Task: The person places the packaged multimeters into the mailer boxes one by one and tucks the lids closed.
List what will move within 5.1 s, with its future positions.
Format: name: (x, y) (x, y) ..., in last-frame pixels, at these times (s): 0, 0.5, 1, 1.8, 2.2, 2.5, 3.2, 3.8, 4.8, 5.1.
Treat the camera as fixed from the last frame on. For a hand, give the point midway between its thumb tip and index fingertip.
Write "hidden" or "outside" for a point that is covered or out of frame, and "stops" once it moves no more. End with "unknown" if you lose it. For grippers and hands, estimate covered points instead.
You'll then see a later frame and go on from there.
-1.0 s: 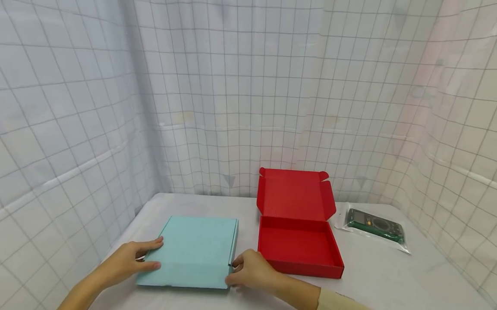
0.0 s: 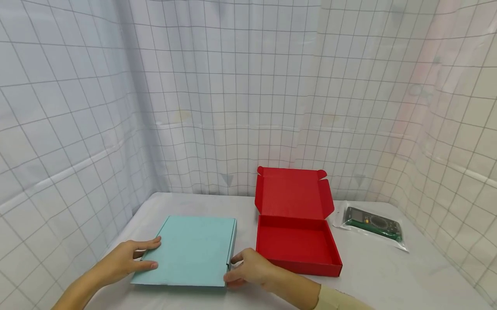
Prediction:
light blue mailer box: (190, 251) (191, 251) (192, 250) (192, 249) (192, 249) (193, 249) (192, 248) (192, 246) (193, 246) (194, 241)
right hand: (219, 269) (218, 269) (217, 263) (213, 262) (213, 263) (213, 263) (215, 267) (216, 265) (215, 258) (215, 253)

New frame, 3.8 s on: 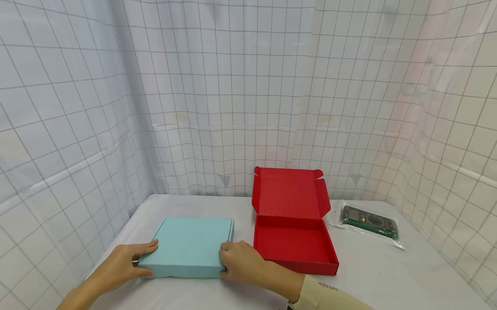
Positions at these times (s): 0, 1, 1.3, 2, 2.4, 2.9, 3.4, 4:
light blue mailer box: (189, 247) (190, 247) (191, 242) (197, 224) (198, 219) stops
left hand: (150, 259) (147, 258) (151, 250) (159, 231) (162, 227) (161, 227) (162, 224) (161, 210)
right hand: (214, 266) (212, 259) (213, 254) (215, 234) (216, 230) (216, 229) (218, 222) (222, 213)

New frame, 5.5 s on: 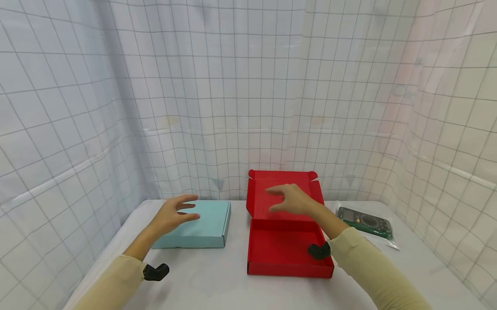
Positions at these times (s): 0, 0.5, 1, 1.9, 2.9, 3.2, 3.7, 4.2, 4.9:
left hand: (191, 206) (205, 208) (217, 212) (236, 225) (246, 246) stops
right hand: (260, 200) (280, 198) (293, 195) (317, 196) (333, 204) (340, 208) (348, 216) (349, 222) (349, 222)

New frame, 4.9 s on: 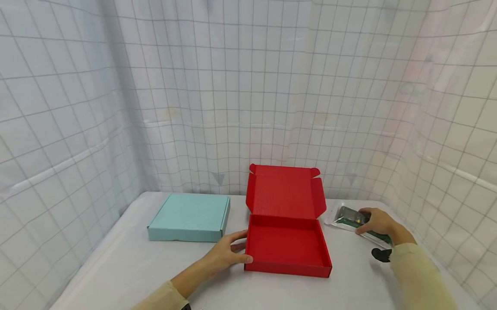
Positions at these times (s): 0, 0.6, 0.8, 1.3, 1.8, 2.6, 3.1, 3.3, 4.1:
green multimeter in plastic bag: (363, 223) (363, 222) (365, 219) (368, 215) (368, 211) (360, 205) (345, 204) (338, 205) (311, 219)
right hand: (349, 221) (349, 219) (351, 217) (354, 212) (355, 209) (344, 201) (330, 203) (323, 204) (297, 219)

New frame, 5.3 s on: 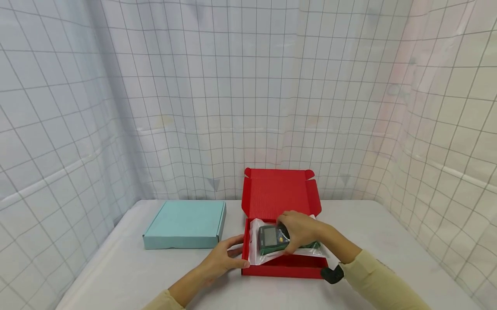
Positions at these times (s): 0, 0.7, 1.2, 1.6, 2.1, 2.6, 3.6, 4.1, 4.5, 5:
left hand: (240, 247) (241, 247) (240, 247) (240, 247) (240, 247) (240, 246) (240, 246) (240, 243) (238, 234) (237, 224)
right hand: (271, 241) (264, 242) (264, 244) (266, 245) (268, 247) (270, 249) (270, 248) (270, 241) (272, 236) (275, 227)

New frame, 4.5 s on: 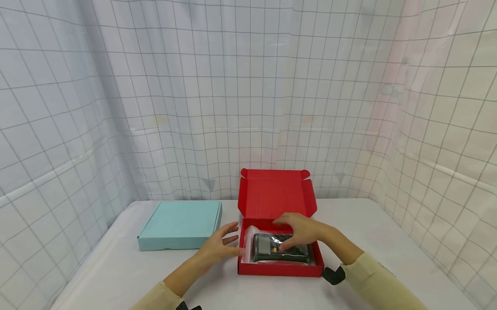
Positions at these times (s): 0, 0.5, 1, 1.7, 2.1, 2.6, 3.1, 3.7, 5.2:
left hand: (234, 235) (232, 224) (230, 213) (228, 192) (227, 187) (235, 189) (238, 189) (239, 189) (240, 196)
right hand: (268, 236) (271, 227) (277, 217) (286, 195) (300, 184) (301, 186) (297, 187) (296, 187) (298, 193)

